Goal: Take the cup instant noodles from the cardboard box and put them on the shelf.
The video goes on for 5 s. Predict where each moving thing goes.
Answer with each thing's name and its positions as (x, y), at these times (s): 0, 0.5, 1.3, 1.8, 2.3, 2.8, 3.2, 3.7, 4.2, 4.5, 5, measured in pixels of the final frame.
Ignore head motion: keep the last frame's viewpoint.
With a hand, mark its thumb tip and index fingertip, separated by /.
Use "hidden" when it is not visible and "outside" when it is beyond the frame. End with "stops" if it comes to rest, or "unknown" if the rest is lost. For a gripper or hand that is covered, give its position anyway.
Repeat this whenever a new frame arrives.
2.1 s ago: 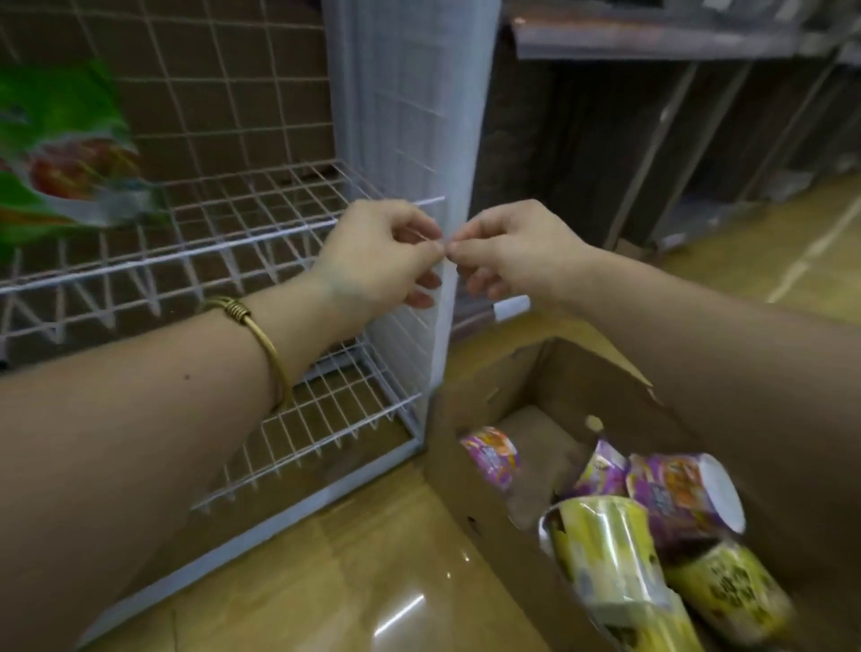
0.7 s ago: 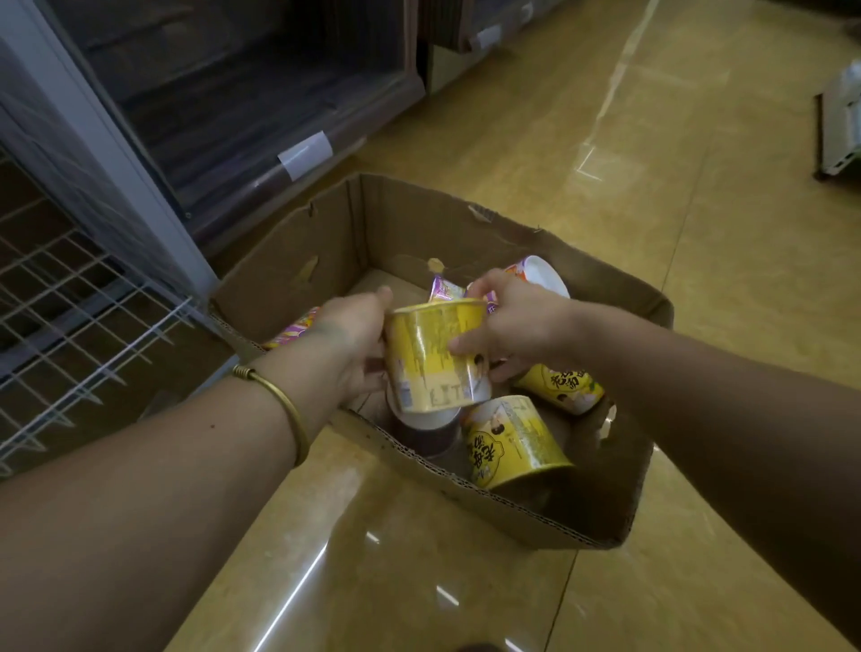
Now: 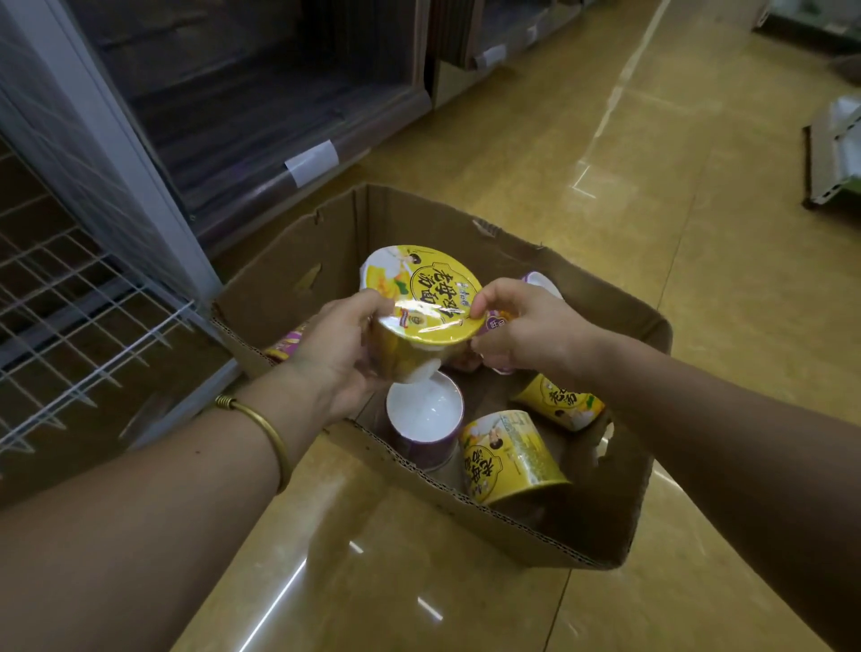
yellow instant noodle cup: (417, 309) (418, 336) (408, 323) (214, 234) outside outside outside outside outside outside outside
yellow instant noodle cup: (509, 458) (507, 464) (501, 424) (422, 245) (129, 272) (45, 291) (37, 306) (32, 349) (52, 361) (39, 372) (16, 383)
left hand: (395, 309)/(404, 300) (390, 334)/(393, 329) (371, 326)/(380, 321) (152, 256)/(193, 247) outside outside outside outside outside outside outside
right hand: (474, 349)/(470, 322) (488, 445)/(477, 418) (505, 404)/(503, 366) (447, 216)/(432, 237) (120, 228)/(130, 254) (23, 253)/(40, 276) outside/(39, 282) outside/(20, 325) outside/(30, 346) outside/(21, 361) outside/(33, 339)

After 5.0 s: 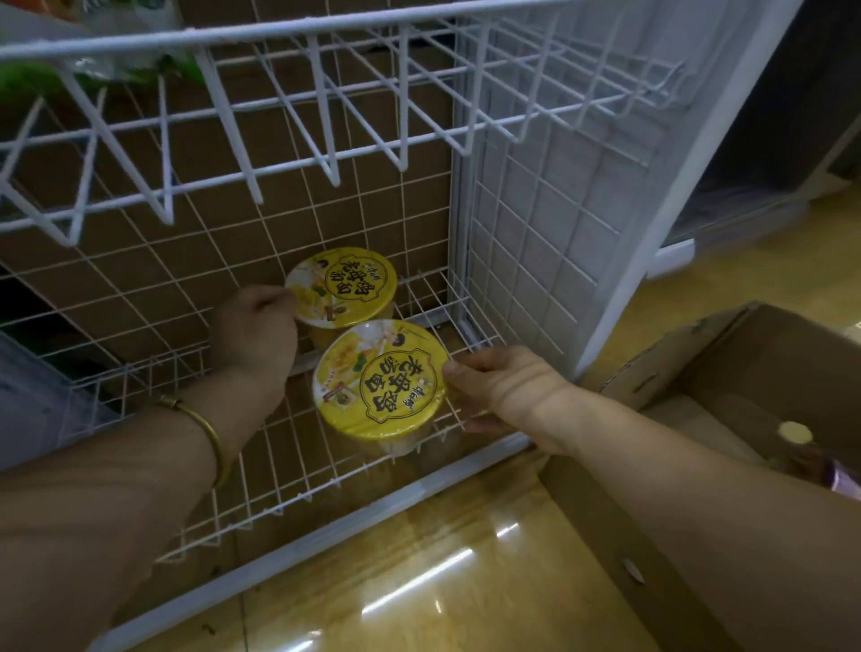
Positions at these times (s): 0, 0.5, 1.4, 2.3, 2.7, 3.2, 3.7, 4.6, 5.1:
purple instant noodle cup: outside outside outside outside outside outside outside outside (854, 307)
left hand: (295, 291)/(305, 293) (542, 343)/(547, 333) outside/(859, 506) (845, 544)/(827, 517) (828, 490)/(764, 493) (859, 413)/(853, 464) (841, 427)/(812, 419) (798, 389)/(751, 384) (752, 278)/(710, 298)
right hand: (440, 368)/(444, 370) (595, 387)/(598, 390) outside outside outside outside outside (860, 488)/outside outside

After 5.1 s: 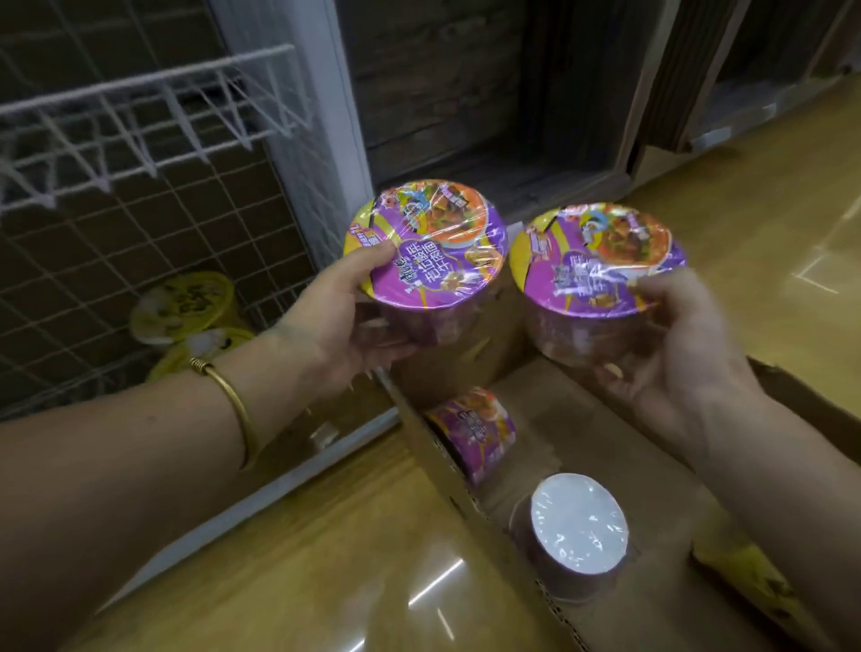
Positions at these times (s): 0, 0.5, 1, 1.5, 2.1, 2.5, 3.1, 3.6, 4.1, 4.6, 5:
purple instant noodle cup: (426, 259) (170, 298) outside outside outside outside outside outside outside hidden hidden
purple instant noodle cup: (596, 278) (330, 305) (15, 361) (13, 392) (90, 400) (100, 374) (107, 363) (96, 363) (95, 368) (95, 368) hidden
left hand: (401, 249)/(408, 269) (98, 286)/(151, 301) outside outside outside outside outside outside (189, 335)/(187, 334) (403, 342)/(402, 336) (480, 377)/(474, 361)
right hand: (635, 277)/(605, 272) (418, 248)/(375, 282) (88, 313)/(70, 342) outside/(33, 383) (66, 419)/(67, 415) (67, 388)/(99, 375) (60, 377)/(87, 400) (45, 386)/(67, 406) (219, 343)/(223, 352) (447, 336)/(448, 348) (502, 384)/(510, 386)

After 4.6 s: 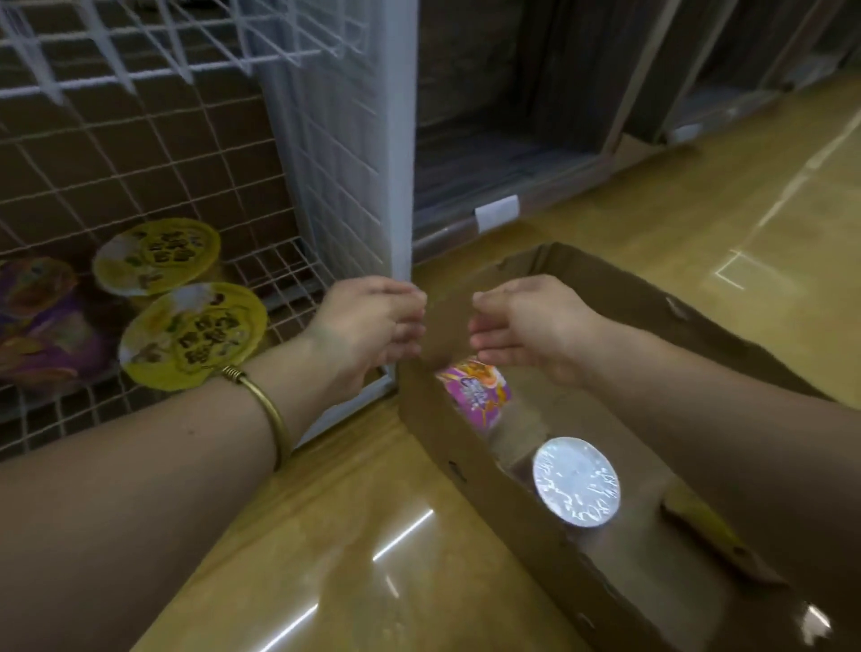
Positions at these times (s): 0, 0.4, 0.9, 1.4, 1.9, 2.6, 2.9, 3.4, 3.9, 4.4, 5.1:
purple instant noodle cup: (475, 391) (475, 391) (466, 393) (479, 378) (515, 342) (499, 322) (498, 320) (500, 322) (505, 327) (528, 335) (512, 300)
purple instant noodle cup: (572, 487) (572, 487) (572, 487) (572, 487) (572, 487) (572, 487) (572, 487) (571, 494) (558, 456) (576, 404) (574, 379)
left hand: (427, 302)/(423, 295) (496, 342)/(487, 326) (476, 350)/(480, 332) (468, 326)/(445, 308) (481, 316)/(484, 329) (482, 302)/(482, 318) (481, 301)/(479, 320) (479, 301)/(476, 320) (487, 301)/(485, 315) (511, 307)/(507, 319) (491, 279)/(492, 290)
right hand: (471, 297)/(471, 311) (515, 349)/(520, 352) (445, 413)/(463, 382) (502, 366)/(516, 357) (555, 322)/(537, 339) (551, 311)/(524, 335) (568, 299)/(533, 335) (525, 494)/(551, 449) (532, 415)/(547, 405) (529, 423)/(574, 376) (585, 366)/(590, 369)

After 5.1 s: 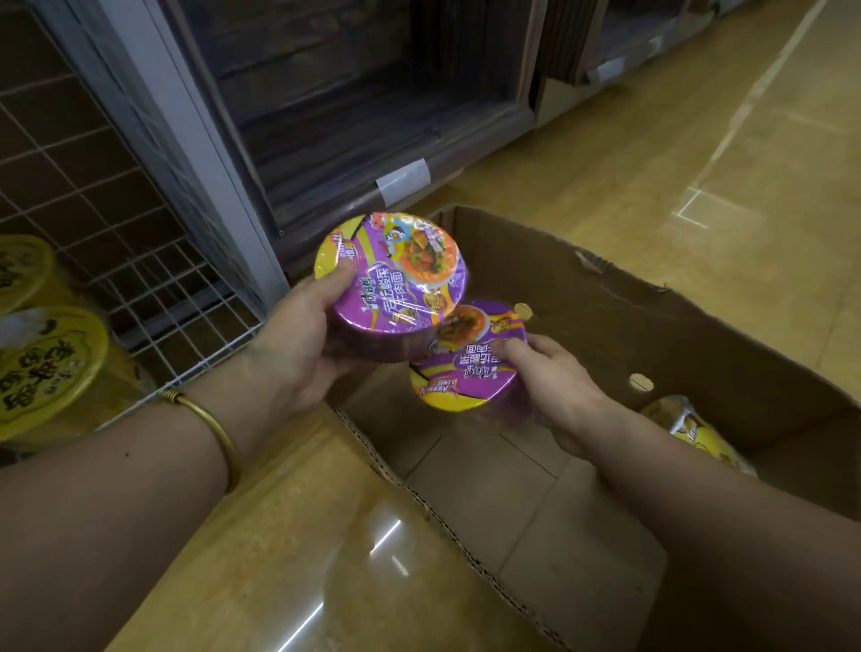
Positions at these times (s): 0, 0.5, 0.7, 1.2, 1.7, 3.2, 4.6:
purple instant noodle cup: (391, 282) (282, 251) (225, 256) outside outside outside hidden
purple instant noodle cup: (472, 360) (461, 317) (439, 297) (171, 296) outside outside outside
left hand: (357, 262)/(371, 273) (225, 223)/(263, 252) (158, 224)/(204, 254) outside outside outside (180, 334)/(184, 290)
right hand: (488, 342)/(504, 343) (501, 291)/(484, 302) (484, 264)/(467, 280) (249, 229)/(253, 266) outside outside (226, 321)/(248, 331)

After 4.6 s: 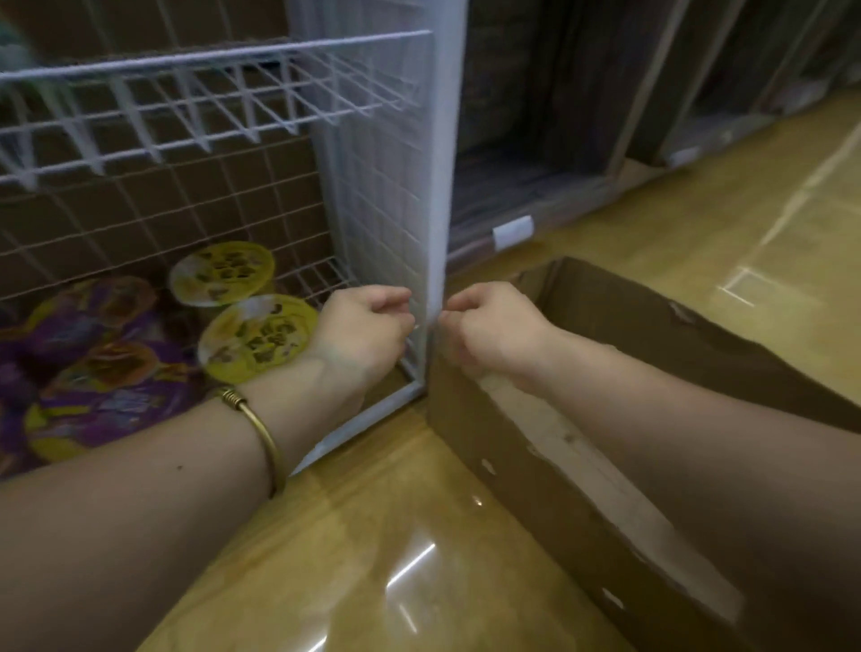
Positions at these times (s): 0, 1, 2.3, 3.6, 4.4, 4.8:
yellow instant noodle cup: (734, 513) (734, 513) (702, 453) (616, 338) (413, 299) (350, 273)
left hand: (414, 319)/(410, 289) (701, 431)/(699, 401) (692, 431)/(677, 431) (622, 314)/(606, 320) (389, 273)/(385, 277) (326, 252)/(318, 267)
right hand: (438, 314)/(444, 324) (703, 420)/(699, 410) (730, 456)/(736, 422) (638, 315)/(655, 335) (417, 261)/(456, 275) (359, 246)/(401, 248)

